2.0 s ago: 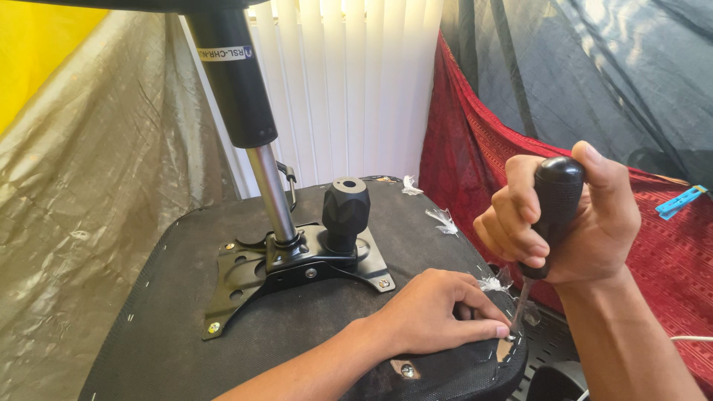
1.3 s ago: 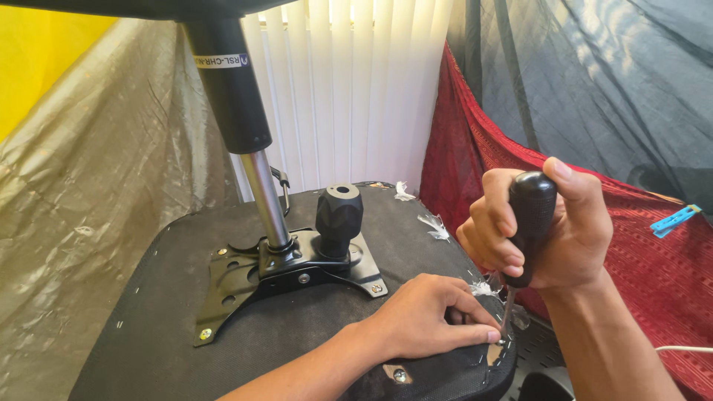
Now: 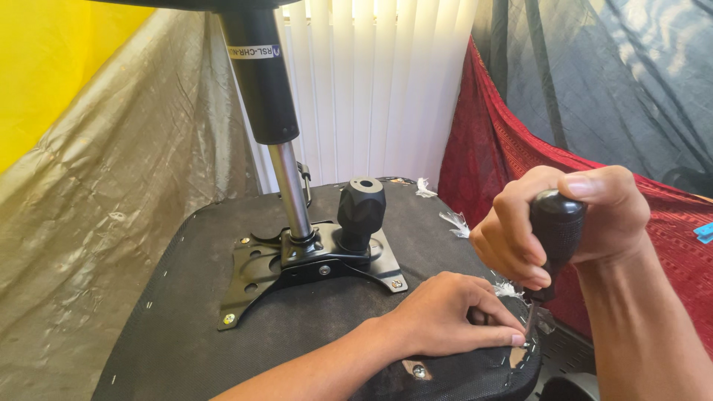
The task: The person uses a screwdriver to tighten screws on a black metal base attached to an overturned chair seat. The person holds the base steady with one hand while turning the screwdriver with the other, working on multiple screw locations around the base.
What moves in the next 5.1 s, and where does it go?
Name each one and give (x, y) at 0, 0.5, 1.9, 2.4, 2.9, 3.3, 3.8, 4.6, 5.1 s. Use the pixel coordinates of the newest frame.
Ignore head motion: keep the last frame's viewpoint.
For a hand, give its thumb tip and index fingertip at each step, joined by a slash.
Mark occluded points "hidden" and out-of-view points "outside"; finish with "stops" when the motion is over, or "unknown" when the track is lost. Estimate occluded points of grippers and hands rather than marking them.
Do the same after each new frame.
black-handled screwdriver: (553, 250) (552, 247) (573, 234) (539, 238) (558, 239) (568, 226) (573, 218) (558, 244) (564, 237)
left hand: (518, 342)/(520, 334) (517, 343)/(519, 335) (516, 345)/(517, 339) (515, 345)/(514, 334) (522, 357)/(517, 339) (518, 351)/(519, 335) stops
right hand: (577, 185)/(549, 259) (573, 175)/(544, 257) (610, 157)/(572, 235) (569, 172)/(521, 231) (557, 175)/(541, 184) (583, 151)/(551, 172) (591, 148)/(559, 172) (558, 173)/(551, 179) (574, 167)/(560, 174)

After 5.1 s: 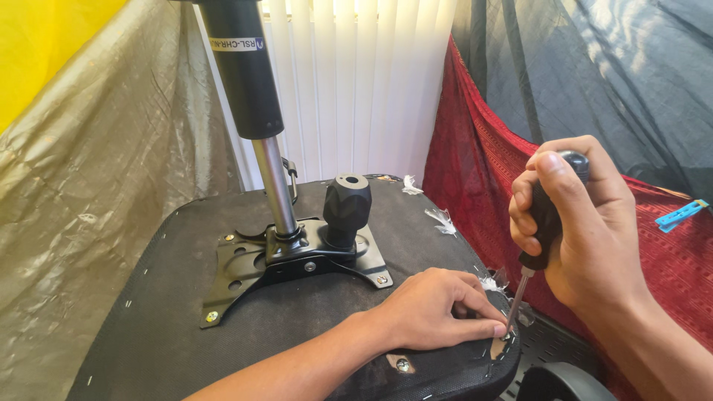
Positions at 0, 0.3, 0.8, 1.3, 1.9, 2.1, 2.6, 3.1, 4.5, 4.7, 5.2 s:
black-handled screwdriver: (544, 225) (541, 226) (542, 224) (525, 222) (523, 214) (524, 221) (536, 213) (532, 223) (549, 218) (541, 217) (541, 215)
right hand: (552, 158)/(539, 165) (563, 160)/(530, 167) (538, 167)/(543, 162) (545, 156)/(514, 170) (556, 149)/(501, 169) (538, 158)/(518, 172) (582, 148)/(509, 168) (540, 163)/(523, 166) (600, 154)/(534, 179) (589, 156)/(526, 183) (588, 151)/(525, 179)

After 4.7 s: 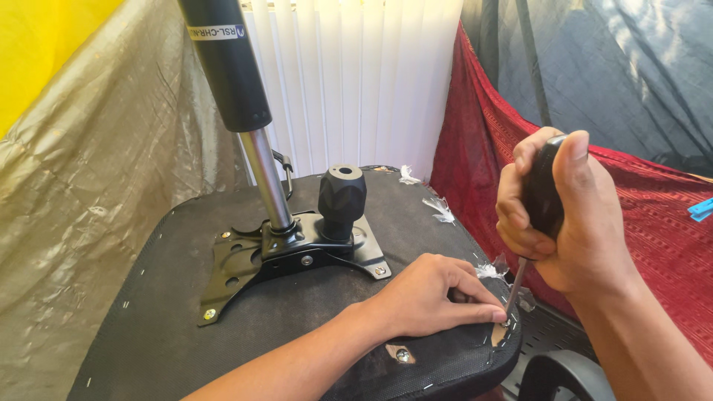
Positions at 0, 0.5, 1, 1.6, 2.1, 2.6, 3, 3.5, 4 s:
black-handled screwdriver: (541, 207) (542, 205) (536, 204) (545, 202) (537, 202) (527, 215) (525, 196) (518, 200) (516, 216)
left hand: (501, 320)/(504, 310) (501, 319)/(502, 310) (502, 319)/(504, 308) (500, 317)/(500, 309) (498, 315)/(500, 308) (497, 314)/(490, 308) (496, 316)/(498, 308) (500, 323)/(499, 311) (501, 348)/(496, 334)
right hand: (591, 141)/(526, 171) (591, 135)/(525, 167) (581, 135)/(502, 166) (597, 130)/(534, 174) (584, 142)/(510, 161) (535, 160)/(510, 163) (567, 126)/(497, 157) (515, 135)/(499, 163) (554, 130)/(493, 189)

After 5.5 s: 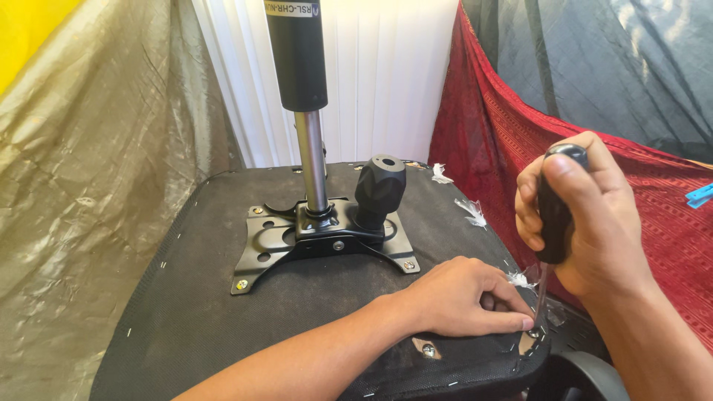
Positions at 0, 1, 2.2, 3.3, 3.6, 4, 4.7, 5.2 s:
black-handled screwdriver: (555, 223) (572, 215) (563, 210) (598, 218) (638, 210) (631, 214) (572, 218) (572, 224)
right hand: (558, 156)/(554, 166) (593, 154)/(556, 169) (615, 154)/(532, 167) (666, 136)/(591, 199) (677, 134)/(636, 216) (685, 143)/(625, 218) (633, 151)/(537, 193) (591, 168)/(551, 183)

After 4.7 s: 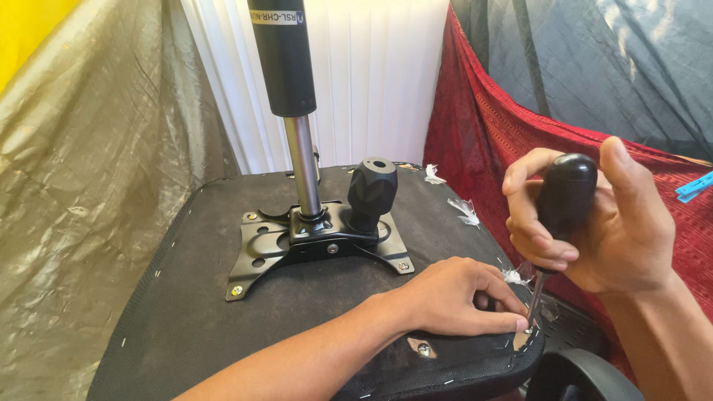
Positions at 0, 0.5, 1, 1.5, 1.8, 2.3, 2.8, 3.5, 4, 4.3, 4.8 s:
black-handled screwdriver: (560, 217) (561, 224) (560, 230) (558, 219) (558, 231) (559, 212) (564, 219) (591, 213) (597, 215) (569, 225) (566, 215)
right hand: (617, 151)/(526, 194) (577, 169)/(539, 184) (562, 183)/(556, 185) (602, 153)/(536, 186) (552, 182)/(549, 177) (599, 141)/(536, 168) (581, 160)/(551, 175) (630, 142)/(582, 208) (640, 142)/(591, 213) (612, 176)/(556, 202) (622, 151)/(541, 195)

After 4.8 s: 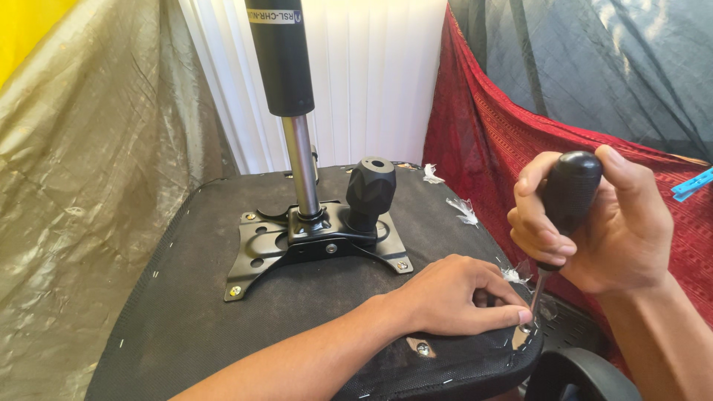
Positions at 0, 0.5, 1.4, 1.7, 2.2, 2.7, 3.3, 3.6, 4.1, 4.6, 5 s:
black-handled screwdriver: (563, 214) (551, 220) (555, 224) (554, 227) (550, 219) (557, 212) (563, 209) (553, 216) (555, 224) (560, 215) (554, 214)
left hand: (526, 323)/(522, 316) (530, 326)/(521, 319) (527, 325)/(523, 317) (523, 320)/(522, 310) (519, 321)/(524, 314) (529, 316)/(523, 310) (528, 322)/(518, 316) (526, 323)/(523, 315) (527, 324)/(525, 317) (507, 308)/(519, 308) (527, 320)/(522, 313)
right hand: (617, 150)/(537, 194) (568, 172)/(545, 182) (568, 184)/(546, 181) (533, 174)/(552, 174) (584, 163)/(534, 179) (594, 158)/(556, 172) (614, 143)/(550, 179) (602, 155)/(533, 189) (581, 177)/(542, 183) (606, 140)/(538, 183) (569, 167)/(548, 162)

